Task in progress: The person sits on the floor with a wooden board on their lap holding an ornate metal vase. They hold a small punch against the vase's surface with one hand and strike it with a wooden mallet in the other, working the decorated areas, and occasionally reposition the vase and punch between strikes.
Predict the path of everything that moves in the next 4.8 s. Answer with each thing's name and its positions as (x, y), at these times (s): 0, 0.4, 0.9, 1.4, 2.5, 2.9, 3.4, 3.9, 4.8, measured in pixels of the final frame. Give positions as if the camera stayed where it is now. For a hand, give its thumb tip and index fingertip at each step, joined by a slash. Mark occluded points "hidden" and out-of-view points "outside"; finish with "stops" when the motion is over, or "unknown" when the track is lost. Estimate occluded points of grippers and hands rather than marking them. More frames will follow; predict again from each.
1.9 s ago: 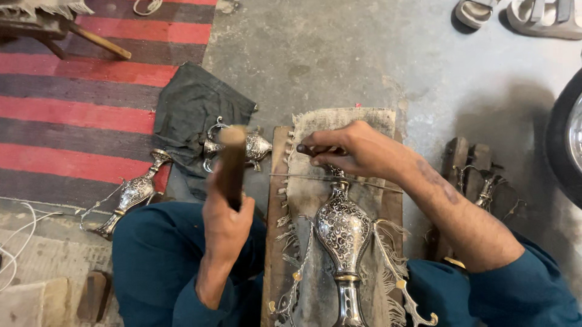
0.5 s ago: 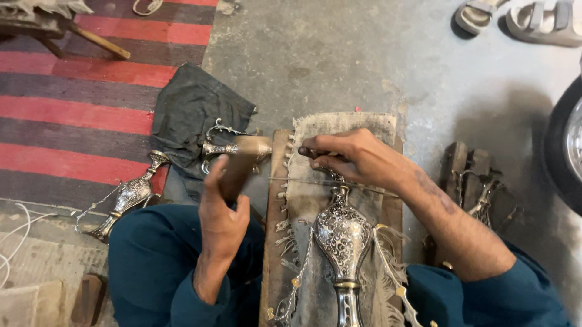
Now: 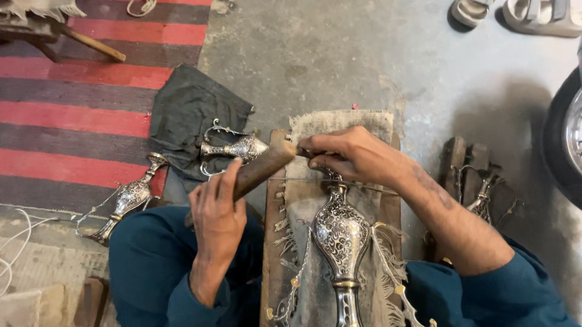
wooden mallet stick: (244, 182) (212, 180) (255, 176) (240, 166) (250, 173) (250, 174) (249, 172) (250, 170) (260, 168)
small metal punch: (306, 153) (314, 149) (316, 153) (317, 148) (318, 149) (319, 150) (321, 148) (327, 152) (333, 149)
left hand: (239, 195)/(228, 162) (241, 206)/(218, 167) (246, 193)/(243, 156) (245, 192)/(228, 150) (245, 186)/(239, 152) (244, 187)/(241, 154) (240, 195)/(236, 152) (255, 197)/(239, 158) (250, 181)/(254, 141)
right hand: (314, 166)/(302, 144) (320, 161)/(306, 140) (323, 165)/(311, 148) (322, 162)/(314, 142) (324, 161)/(313, 142) (324, 162)/(313, 142) (327, 160)/(313, 143) (335, 163)/(323, 142) (333, 162)/(324, 142)

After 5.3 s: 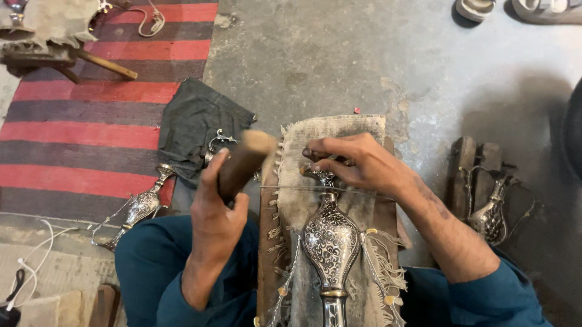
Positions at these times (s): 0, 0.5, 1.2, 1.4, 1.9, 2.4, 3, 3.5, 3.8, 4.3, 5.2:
wooden mallet stick: (236, 173) (249, 180) (235, 177) (242, 181) (250, 172) (250, 172) (257, 170) (258, 168) (254, 170) (246, 167) (270, 166)
small metal punch: (313, 155) (317, 156) (313, 156) (315, 155) (326, 157) (328, 153) (328, 155) (329, 155) (331, 155) (328, 156) (339, 160)
left hand: (239, 190)/(232, 153) (241, 190)/(236, 157) (236, 190)/(220, 158) (236, 199)/(230, 160) (248, 197)/(237, 155) (241, 193)/(244, 150) (245, 182)/(243, 143) (245, 181)/(251, 146) (245, 176)/(247, 142) (244, 180)/(246, 145) (252, 180)/(266, 142)
right hand: (317, 167)/(307, 146) (319, 167)/(306, 147) (320, 168)/(307, 148) (321, 166)/(308, 149) (330, 166)/(319, 147) (330, 164)/(324, 142) (330, 165)/(321, 143) (330, 165)/(321, 146) (332, 164)/(322, 146) (332, 166)/(323, 147) (342, 168)/(335, 150)

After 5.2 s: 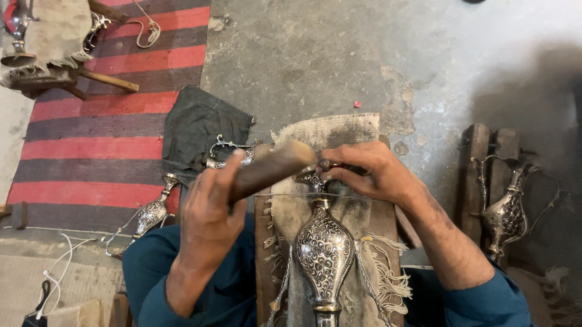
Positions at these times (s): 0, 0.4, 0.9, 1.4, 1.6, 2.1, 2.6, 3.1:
wooden mallet stick: (251, 179) (230, 176) (249, 175) (245, 178) (246, 178) (243, 177) (240, 174) (253, 175)
small metal punch: (326, 165) (329, 157) (330, 162) (335, 162) (337, 162) (334, 164) (335, 156) (341, 164)
left hand: (235, 193)/(241, 155) (219, 191)/(228, 146) (235, 188)/(241, 143) (234, 186)/(245, 148) (234, 185)/(245, 150) (230, 178)/(241, 143) (226, 187)/(237, 145) (238, 195)/(241, 146)
right hand: (330, 174)/(320, 156) (329, 169)/(320, 148) (329, 172)/(323, 151) (330, 172)/(321, 151) (332, 172)/(322, 150) (331, 173)/(325, 151) (337, 169)/(330, 147) (341, 174)/(340, 153)

